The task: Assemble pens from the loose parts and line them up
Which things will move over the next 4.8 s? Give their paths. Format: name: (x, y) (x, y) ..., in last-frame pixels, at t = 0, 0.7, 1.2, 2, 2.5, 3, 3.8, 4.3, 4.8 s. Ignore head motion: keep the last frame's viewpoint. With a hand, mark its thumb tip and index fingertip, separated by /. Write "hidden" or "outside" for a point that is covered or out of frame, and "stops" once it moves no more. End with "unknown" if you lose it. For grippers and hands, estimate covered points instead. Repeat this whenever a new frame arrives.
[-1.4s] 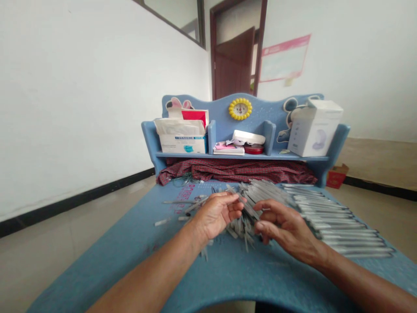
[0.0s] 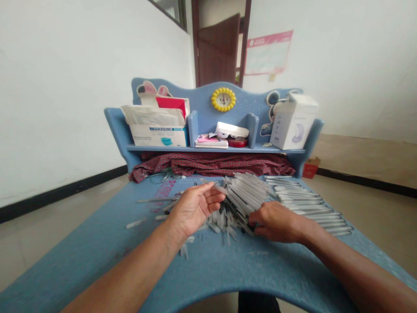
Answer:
thin black ink refill: hidden (247, 222) (242, 209) (240, 210) hidden hidden hidden hidden hidden
left hand: (214, 185)/(217, 187) (217, 187)/(218, 190) (225, 194)/(224, 194) (229, 195)/(226, 194) stops
right hand: (258, 231)/(256, 231) (255, 225)/(255, 230) (243, 214)/(241, 215) (239, 214)/(240, 219) (240, 209)/(240, 218) (238, 209)/(238, 216) (239, 203)/(242, 214) stops

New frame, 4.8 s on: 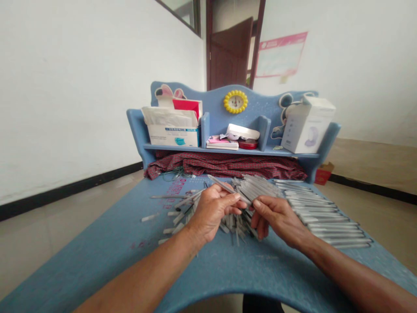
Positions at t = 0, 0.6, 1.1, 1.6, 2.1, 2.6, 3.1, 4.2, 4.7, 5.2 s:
translucent grey pen barrel: (231, 190) (230, 191) (229, 191) (233, 189) (221, 183) (217, 186) (235, 198) (268, 218) (267, 209) (262, 217)
small clear pen tip: hidden hidden hidden hidden hidden hidden hidden hidden (213, 204) (220, 197)
left hand: (242, 195)/(234, 192) (242, 196)/(235, 193) (242, 197)/(235, 193) (235, 188)/(234, 190) (221, 177)/(217, 181) (218, 178)/(216, 180) (234, 191)/(236, 193) (206, 235)/(207, 243) (214, 210)/(218, 209) (219, 198)/(222, 197)
right hand: (251, 203)/(252, 214) (249, 205)/(252, 215) (248, 209)/(252, 216) (250, 208)/(254, 222) (248, 227)/(248, 229) (249, 238)/(250, 243) (248, 238)/(241, 218) (264, 220)/(257, 215) (266, 214)/(266, 211) (263, 222)/(257, 224)

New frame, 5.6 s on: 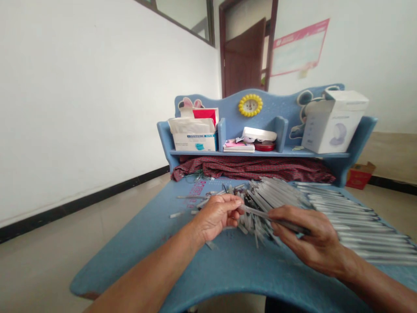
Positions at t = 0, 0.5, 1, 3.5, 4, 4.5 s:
left hand: (244, 205)/(243, 205) (242, 213)/(239, 212) (245, 212)/(242, 213) (216, 212)/(214, 217) (226, 212)/(224, 218) (231, 212)/(228, 219)
right hand: (276, 226)/(269, 225) (274, 228)/(269, 230) (270, 224)/(265, 226) (258, 230)/(256, 231) (275, 213)/(276, 216) (274, 222)/(277, 222)

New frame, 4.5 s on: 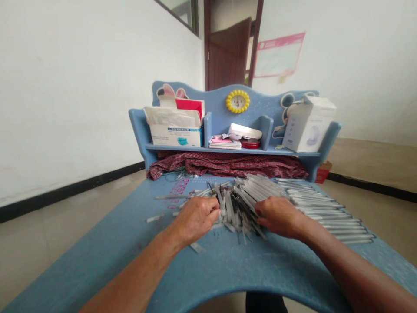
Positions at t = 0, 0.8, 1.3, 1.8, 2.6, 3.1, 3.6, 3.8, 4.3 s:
translucent grey pen barrel: hidden hidden hidden (231, 201) (213, 193) (206, 189) (190, 187) (191, 188) (219, 201)
left hand: (219, 212)/(216, 220) (220, 213)/(216, 222) (221, 215)/(217, 224) (234, 211)/(234, 212) (218, 193)/(217, 197) (209, 188)/(210, 192) (197, 183)/(197, 191) (197, 185)/(199, 191) (219, 198)/(220, 203)
right hand: (261, 219)/(263, 219) (272, 221)/(269, 216) (273, 218)/(271, 218) (250, 219)/(253, 224) (260, 230)/(264, 232) (260, 217)/(264, 229) (254, 229)/(266, 237) (254, 230)/(266, 238) (244, 218)/(251, 228)

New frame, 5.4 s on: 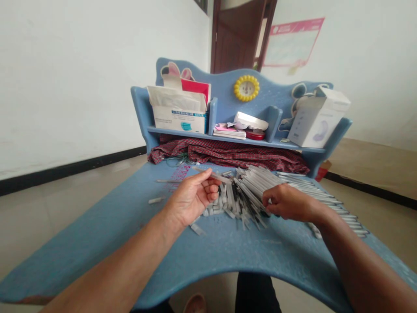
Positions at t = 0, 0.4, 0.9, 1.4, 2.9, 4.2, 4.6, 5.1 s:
translucent grey pen barrel: (214, 176) (214, 176) (214, 177) (215, 180) (214, 183) (218, 184) stops
thin black ink refill: hidden hidden (262, 212) (252, 201) (244, 199) hidden hidden hidden
left hand: (212, 173)/(215, 177) (212, 173)/(215, 177) (213, 173)/(216, 177) (216, 177)/(217, 182) (221, 183)/(222, 187) (222, 183)/(223, 187) stops
right hand: (272, 207)/(267, 212) (271, 210)/(267, 215) (271, 213)/(268, 216) (250, 202)/(252, 201) (241, 202)/(240, 199) (240, 197)/(242, 212) stops

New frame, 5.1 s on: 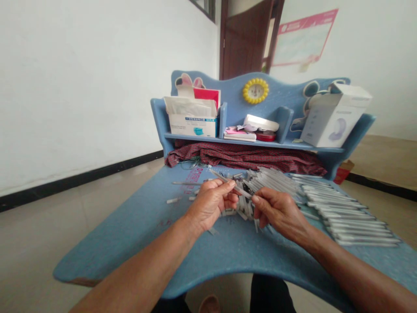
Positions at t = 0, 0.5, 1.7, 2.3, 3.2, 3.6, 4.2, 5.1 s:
translucent grey pen barrel: (232, 185) (231, 187) (232, 187) (238, 189) (239, 194) stops
left hand: (236, 185)/(237, 189) (237, 184)/(236, 189) (239, 187)/(238, 191) (250, 192)/(246, 196) (211, 203)/(212, 205) (214, 187)/(211, 182) (217, 183)/(215, 181) (222, 183)/(217, 186)
right hand: (251, 199)/(255, 211) (248, 197)/(253, 212) (247, 202)/(250, 209) (248, 210)/(252, 211) (251, 210)/(258, 216) (250, 211)/(257, 217) (253, 208)/(258, 215) (254, 204)/(254, 210)

